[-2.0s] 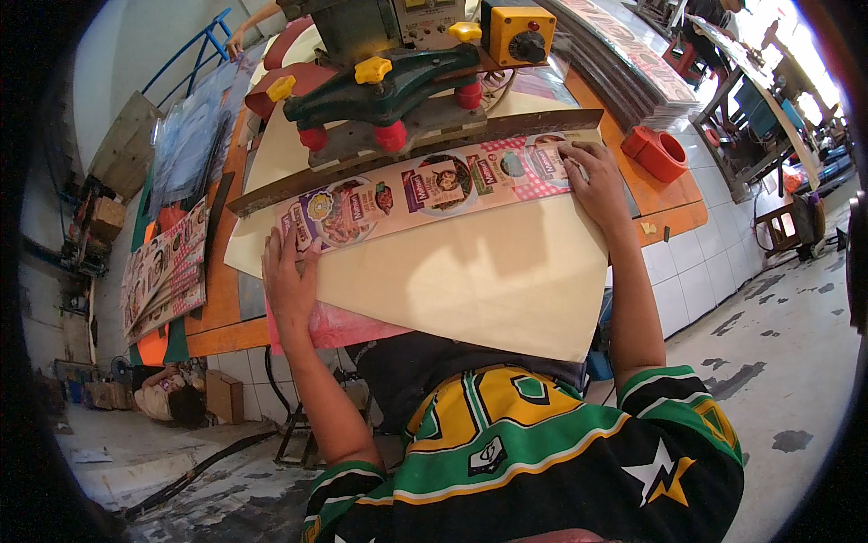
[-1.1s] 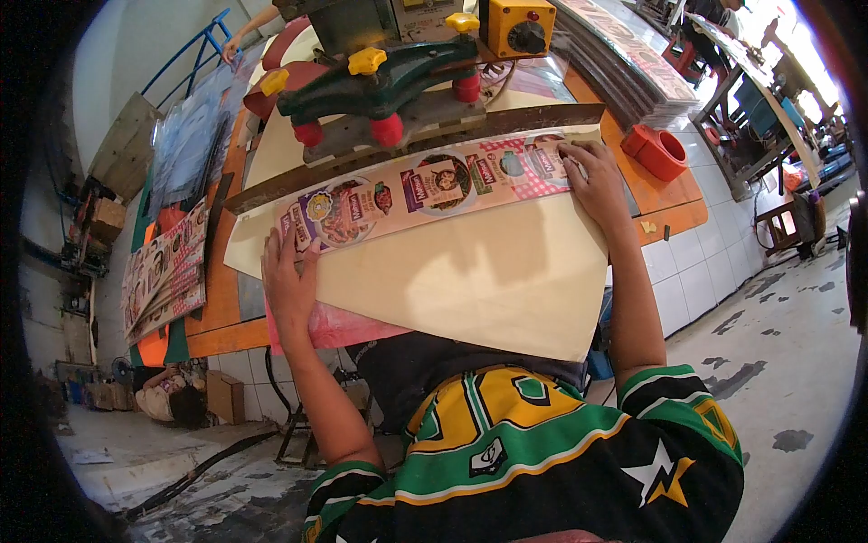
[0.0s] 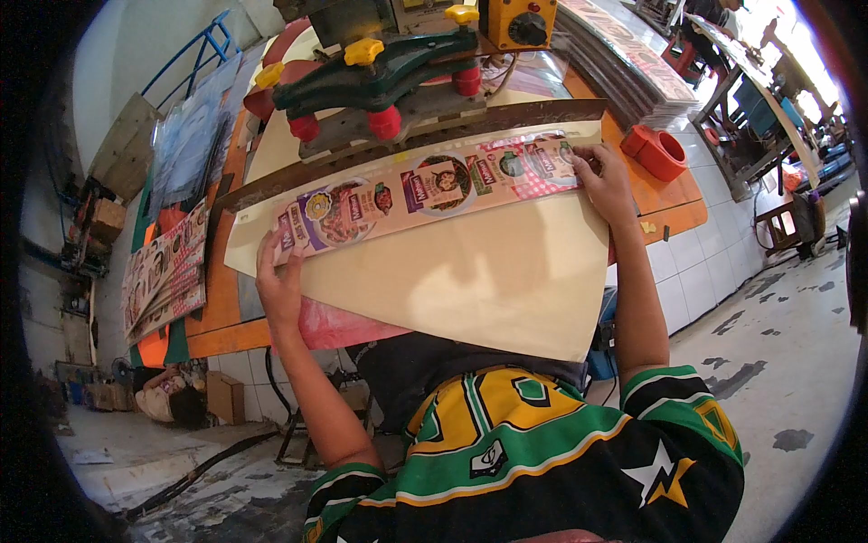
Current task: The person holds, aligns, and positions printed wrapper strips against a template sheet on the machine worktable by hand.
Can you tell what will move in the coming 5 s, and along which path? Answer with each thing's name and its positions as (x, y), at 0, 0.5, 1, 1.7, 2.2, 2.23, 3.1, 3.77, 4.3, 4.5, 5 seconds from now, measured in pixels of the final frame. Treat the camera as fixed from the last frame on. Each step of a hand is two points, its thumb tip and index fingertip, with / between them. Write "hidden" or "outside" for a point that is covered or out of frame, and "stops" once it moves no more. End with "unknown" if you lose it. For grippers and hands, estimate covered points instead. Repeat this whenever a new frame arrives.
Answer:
left hand: (298, 247)/(281, 229) (310, 248)/(293, 232) (299, 248)/(284, 230) (266, 250)/(263, 230) (242, 222)/(260, 212) (242, 220)/(260, 211) (241, 227)/(256, 206) (269, 231)/(270, 210) (272, 237)/(277, 218) stops
right hand: (576, 159)/(577, 154) (581, 156)/(578, 147) (582, 159)/(580, 149) (580, 157)/(579, 150) (580, 157)/(578, 150) (580, 158)/(579, 150) (579, 158)/(579, 150) (579, 158)/(579, 148) (583, 157)/(584, 139) stops

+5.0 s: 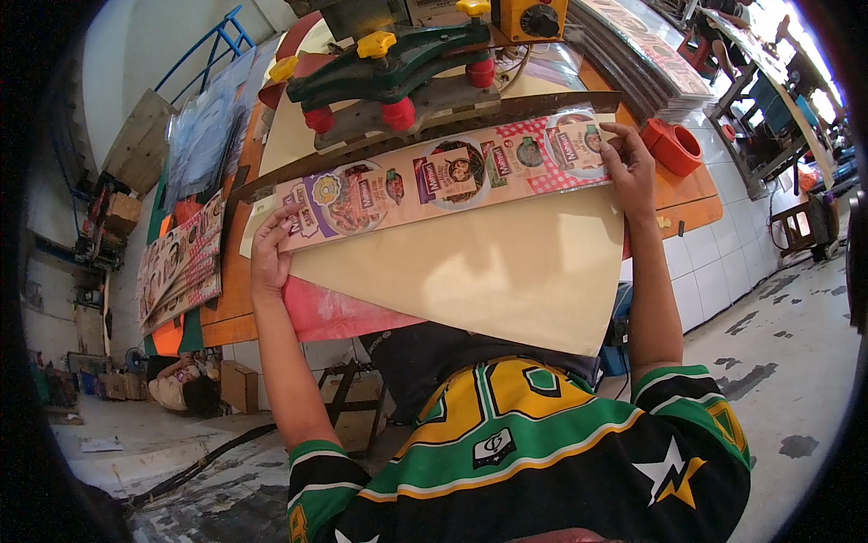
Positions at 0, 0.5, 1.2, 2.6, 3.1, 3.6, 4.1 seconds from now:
printed pink wrapper strip in clear plastic: (441, 176) (441, 177) (441, 177) (438, 211) (443, 220) (468, 233) (443, 216)
left hand: (287, 224)/(295, 207) (288, 222)/(298, 206) (289, 221)/(297, 205) (266, 290)/(268, 279) (247, 324)/(240, 311) (256, 314)/(250, 301) (258, 273)/(242, 251)
right hand: (605, 145)/(603, 129) (612, 147)/(603, 134) (615, 155)/(602, 151) (619, 147)/(605, 126) (644, 142)/(620, 129) (658, 140)/(636, 125) (621, 153)/(601, 145)

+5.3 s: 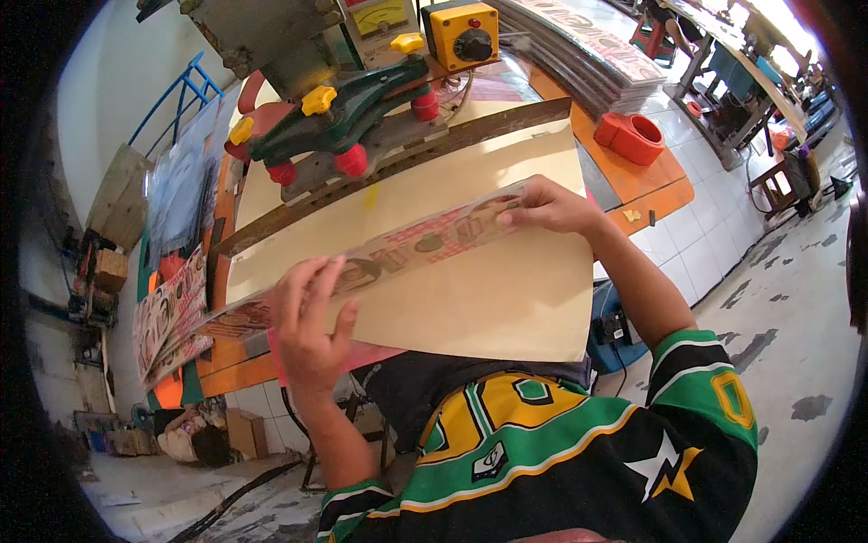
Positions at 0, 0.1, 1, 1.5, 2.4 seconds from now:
printed pink wrapper strip in clear plastic: (373, 261) (354, 271) (312, 290) (312, 293) (308, 286)
left hand: (344, 292)/(323, 257) (368, 284)/(347, 245) (454, 218)/(454, 208) (456, 221)/(456, 212) (392, 198)/(417, 210)
right hand: (502, 217)/(492, 212) (483, 234)/(467, 223) (432, 257)/(419, 241) (432, 254)/(419, 245) (429, 270)/(414, 258)

